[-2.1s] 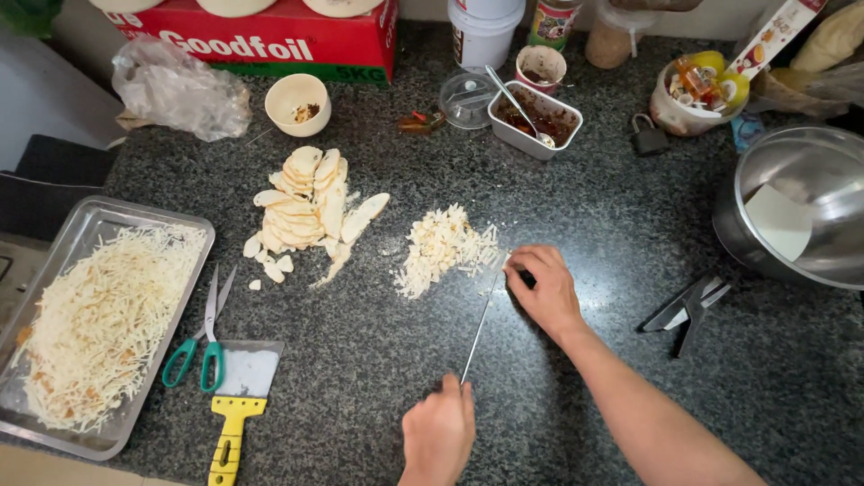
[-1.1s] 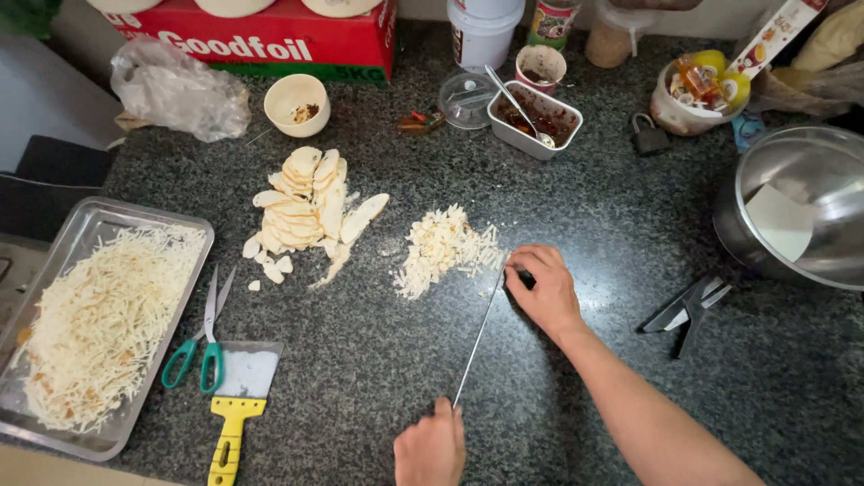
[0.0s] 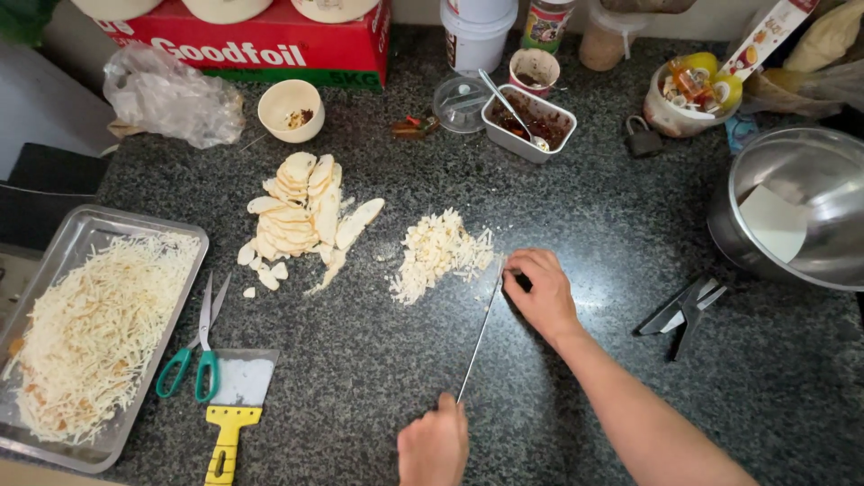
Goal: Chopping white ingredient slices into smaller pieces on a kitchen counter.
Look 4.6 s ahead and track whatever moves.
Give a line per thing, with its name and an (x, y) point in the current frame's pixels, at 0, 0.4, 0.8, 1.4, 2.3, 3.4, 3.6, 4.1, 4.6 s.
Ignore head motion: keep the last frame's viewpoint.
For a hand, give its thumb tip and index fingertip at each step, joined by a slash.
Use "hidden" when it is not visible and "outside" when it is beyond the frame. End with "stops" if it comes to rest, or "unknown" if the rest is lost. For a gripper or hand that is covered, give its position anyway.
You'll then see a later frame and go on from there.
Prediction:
kitchen knife: (475, 351) (470, 338) (482, 331) (474, 353) (484, 330) (485, 335) (487, 326) (472, 356) (485, 333)
left hand: (457, 410)/(444, 418) (455, 393)/(446, 399) (469, 385)/(457, 393) (456, 410)/(443, 415) (471, 384)/(459, 391) (472, 388)/(460, 395) (475, 377)/(462, 382) (455, 414)/(437, 410) (472, 387)/(458, 391)

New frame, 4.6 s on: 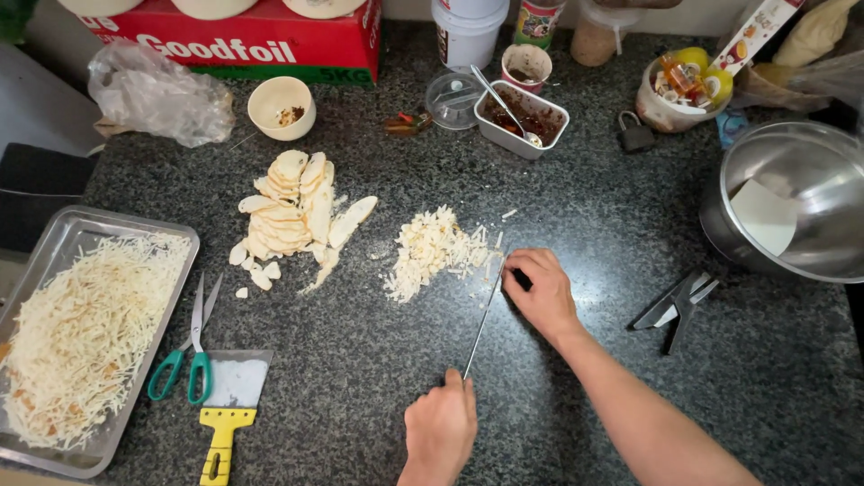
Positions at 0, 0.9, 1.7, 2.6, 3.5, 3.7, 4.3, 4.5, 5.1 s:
kitchen knife: (479, 332) (473, 357) (484, 334) (478, 335) (482, 335) (488, 321) (476, 337) stops
left hand: (467, 386)/(453, 390) (456, 417)/(442, 424) (471, 388)/(459, 395) (465, 390)/(453, 393) (470, 387)/(457, 394) (474, 375)/(461, 381) (463, 389)/(452, 397) (466, 390)/(452, 391) (462, 398)/(450, 400)

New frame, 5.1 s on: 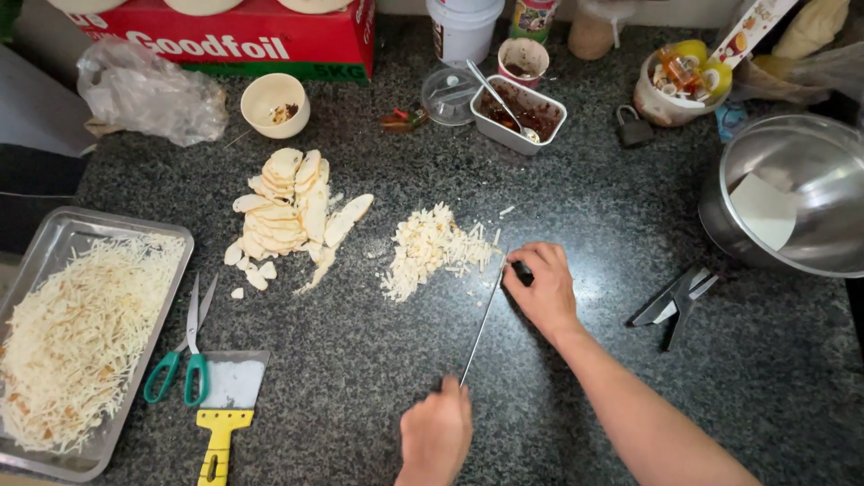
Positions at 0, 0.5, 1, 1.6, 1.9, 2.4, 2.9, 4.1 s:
kitchen knife: (477, 339) (478, 336) (482, 327) (469, 343) (484, 331) (484, 328) (472, 352) (469, 356)
left hand: (463, 396)/(451, 398) (465, 388)/(453, 392) (469, 377)/(457, 383) (455, 399)/(444, 405) (471, 384)/(460, 395) (473, 379)/(461, 386) (458, 410)/(443, 412) (454, 415)/(440, 420)

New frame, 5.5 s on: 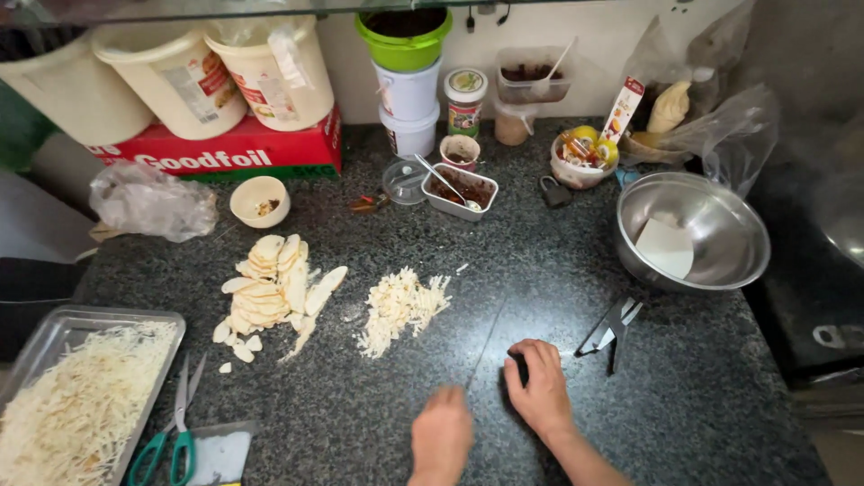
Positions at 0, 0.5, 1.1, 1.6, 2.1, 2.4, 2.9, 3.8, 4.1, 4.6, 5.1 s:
kitchen knife: (479, 359) (412, 339) (413, 372) (381, 379) (346, 387) (339, 382) (340, 380) (402, 395) (426, 396) (413, 368) (427, 360)
small stack of white slices: hidden hidden hidden hidden (277, 319) (242, 342) (267, 322) (491, 322) (478, 324) (458, 324) (445, 322)
left hand: (458, 415)/(459, 403) (414, 390)/(410, 380) (389, 410)/(390, 402) (345, 407)/(342, 403) (307, 412)/(298, 404) (299, 413)/(292, 402) (302, 406)/(293, 401) (379, 446)/(373, 434) (411, 443)/(409, 434) (402, 420)/(392, 423) (423, 412)/(412, 420)
right hand: (509, 364)/(513, 352) (511, 363)/(512, 353) (519, 361)/(522, 351) (510, 351)/(515, 344) (303, 343)/(305, 331) (243, 358)/(240, 339) (268, 322)/(271, 313) (503, 320)/(503, 315) (490, 327)/(489, 318) (460, 337)/(462, 327) (448, 335)/(445, 318)

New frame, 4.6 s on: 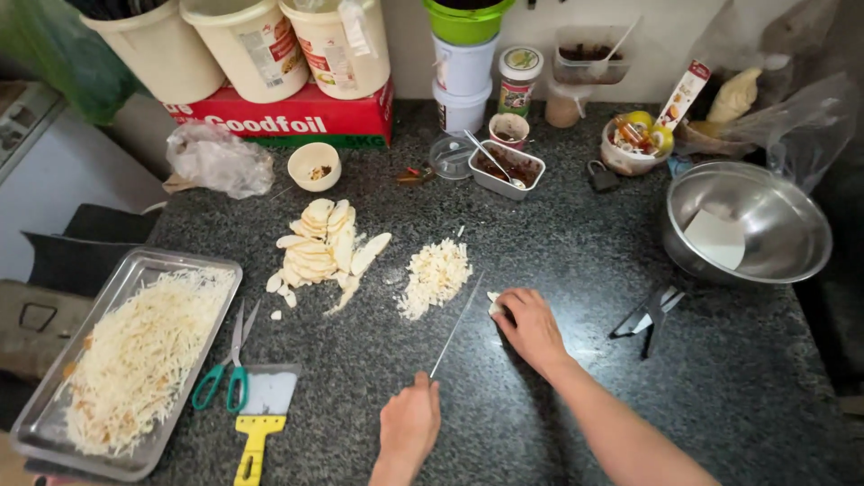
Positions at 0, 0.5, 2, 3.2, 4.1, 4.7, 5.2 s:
kitchen knife: (447, 342) (462, 336) (466, 355) (466, 355) (465, 357) (473, 349) (474, 345)
left hand: (433, 389)/(422, 391) (453, 384)/(441, 390) (457, 400)/(445, 404) (458, 402)/(445, 407) (457, 404)/(445, 408) (464, 398)/(453, 407) (466, 395)/(456, 401)
right hand: (497, 316)/(499, 307) (485, 313)/(483, 296) stops

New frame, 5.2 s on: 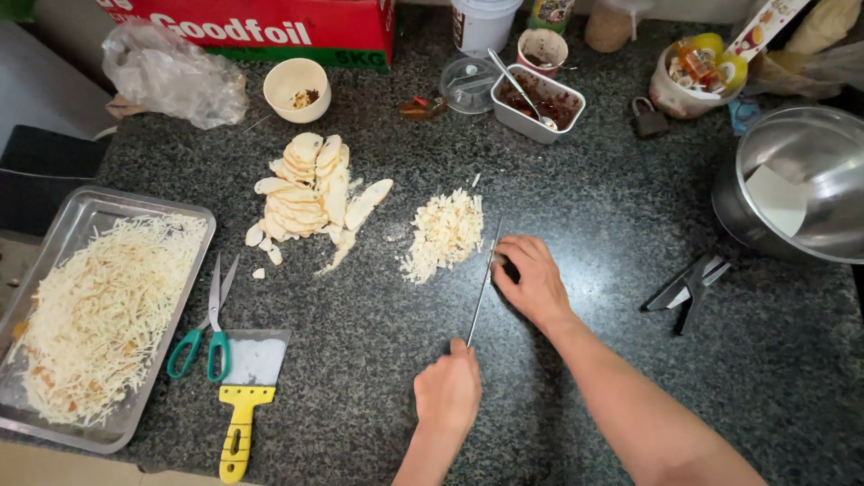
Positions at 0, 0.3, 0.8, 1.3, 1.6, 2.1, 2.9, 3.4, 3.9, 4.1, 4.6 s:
kitchen knife: (479, 301) (473, 327) (460, 330) (475, 316) (475, 317) (480, 303) (462, 329) (475, 319) (472, 327) (480, 304) (461, 325)
left hand: (469, 356)/(457, 360) (463, 382)/(450, 387) (452, 382)/(440, 388) (468, 367)/(453, 373) (467, 369)/(454, 373) (470, 356)/(458, 360) (451, 383)/(438, 386) (465, 372)/(453, 376) (461, 381)/(448, 384) (472, 359)/(459, 363) (452, 379)/(438, 381)

